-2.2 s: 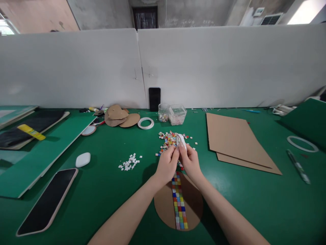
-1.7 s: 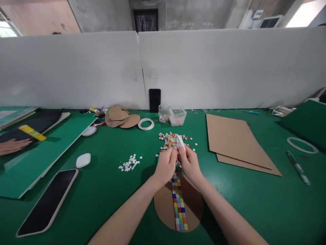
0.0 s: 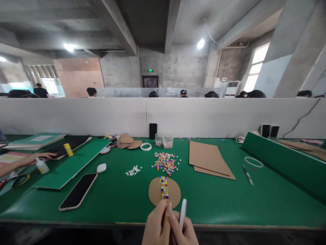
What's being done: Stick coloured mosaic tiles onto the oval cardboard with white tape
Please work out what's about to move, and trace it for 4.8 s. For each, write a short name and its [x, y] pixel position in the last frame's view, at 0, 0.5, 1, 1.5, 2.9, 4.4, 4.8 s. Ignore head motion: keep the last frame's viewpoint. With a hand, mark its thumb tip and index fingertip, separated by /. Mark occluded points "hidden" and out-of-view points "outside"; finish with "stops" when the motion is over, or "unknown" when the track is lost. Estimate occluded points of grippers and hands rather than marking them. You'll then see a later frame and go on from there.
white tape roll: [182, 214] [174, 203] [171, 192] [171, 191] hidden [191, 200] [178, 201]
left hand: [170, 208]/[168, 222] [160, 202]/[161, 216] [161, 194]/[160, 204] [160, 189]/[160, 201] [146, 187]/[142, 202] [153, 194]/[152, 210] [157, 204]/[160, 211]
right hand: [172, 213]/[172, 227] [161, 203]/[163, 220] [162, 194]/[157, 202] [162, 192]/[159, 199] unknown

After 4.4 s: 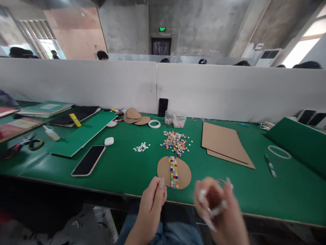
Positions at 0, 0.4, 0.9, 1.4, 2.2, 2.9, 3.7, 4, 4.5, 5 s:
white tape roll: [215, 197] [196, 196] [195, 196] [195, 194] [202, 193] [200, 197] [205, 192] [204, 192] [204, 191] [206, 187]
left hand: [164, 182]/[162, 197] [168, 191]/[171, 199] [168, 185]/[169, 200] [170, 184]/[168, 186] [159, 179]/[159, 198] [173, 193]/[173, 204] [157, 174]/[156, 190] [160, 175]/[160, 185] [151, 170]/[149, 189] [139, 143]/[139, 151]
right hand: [202, 198]/[187, 208] [171, 190]/[169, 206] [171, 188]/[168, 202] [172, 188]/[168, 200] [180, 186]/[177, 201] [175, 192]/[174, 205] [184, 186]/[182, 199] [184, 184]/[183, 199] [185, 184]/[187, 204] [188, 180]/[189, 198]

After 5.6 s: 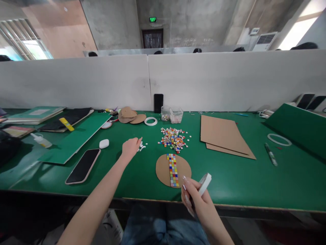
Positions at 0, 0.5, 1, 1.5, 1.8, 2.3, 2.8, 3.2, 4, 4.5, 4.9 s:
left hand: [142, 139]/[138, 146] [141, 140]/[137, 144] [139, 142]/[138, 144] [139, 141]/[138, 143] [139, 140]/[139, 138] [139, 144]/[142, 140] [140, 142]/[142, 140] [144, 142]/[144, 141] [143, 141]/[143, 141] [143, 143]/[143, 139] [142, 142]/[142, 144]

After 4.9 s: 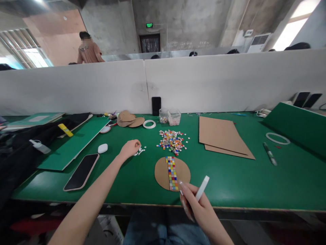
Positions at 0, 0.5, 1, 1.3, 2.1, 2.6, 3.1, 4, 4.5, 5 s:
white tape roll: [202, 189] [196, 191] [184, 197] [182, 198] [165, 224] [165, 198] [168, 191] [165, 204] [168, 207] [168, 207]
left hand: [140, 146]/[141, 148] [174, 189]/[176, 182] [165, 202]/[171, 193] [164, 205]/[168, 197] [152, 189]/[157, 198] [134, 184]/[138, 181] [146, 200]/[153, 203] [153, 188]/[155, 194] [157, 190]/[160, 199] [158, 190]/[161, 201]
right hand: [180, 183]/[180, 198] [175, 186]/[171, 196] [166, 193]/[162, 204] [165, 193]/[162, 208] outside [164, 212]/[159, 221] [164, 205]/[162, 216] [166, 217]/[171, 234] [167, 218]/[169, 231] [166, 220]/[169, 235]

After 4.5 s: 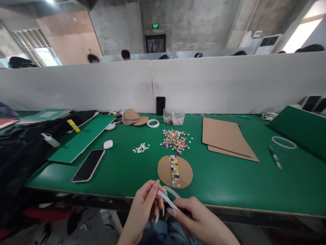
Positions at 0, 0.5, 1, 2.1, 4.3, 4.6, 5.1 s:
white tape roll: [171, 200] [171, 201] [172, 202] [173, 203] [176, 199] [177, 194] [180, 194]
left hand: [161, 184]/[163, 193] [161, 184]/[164, 195] [164, 186]/[165, 196] [164, 189]/[163, 199] [110, 168]/[106, 163] [155, 179]/[155, 174] [170, 192]/[168, 183]
right hand: [170, 210]/[171, 223] [169, 212]/[171, 226] [169, 212]/[174, 227] [168, 216]/[177, 229] [188, 199]/[179, 213] [184, 185]/[183, 202] [169, 191]/[164, 203]

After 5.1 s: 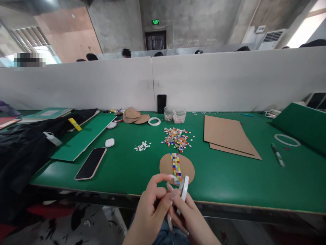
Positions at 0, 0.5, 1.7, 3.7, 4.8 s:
white tape roll: [183, 192] [187, 192] [197, 192] [207, 199] [204, 195]
left hand: [174, 191]/[171, 181] [175, 192]/[170, 183] [176, 210]/[177, 223] [181, 207]/[182, 235] [179, 210]/[177, 226]
right hand: [172, 189]/[167, 201] [178, 190]/[168, 198] [183, 190]/[179, 205] [185, 199]/[179, 194] [183, 195]/[178, 191]

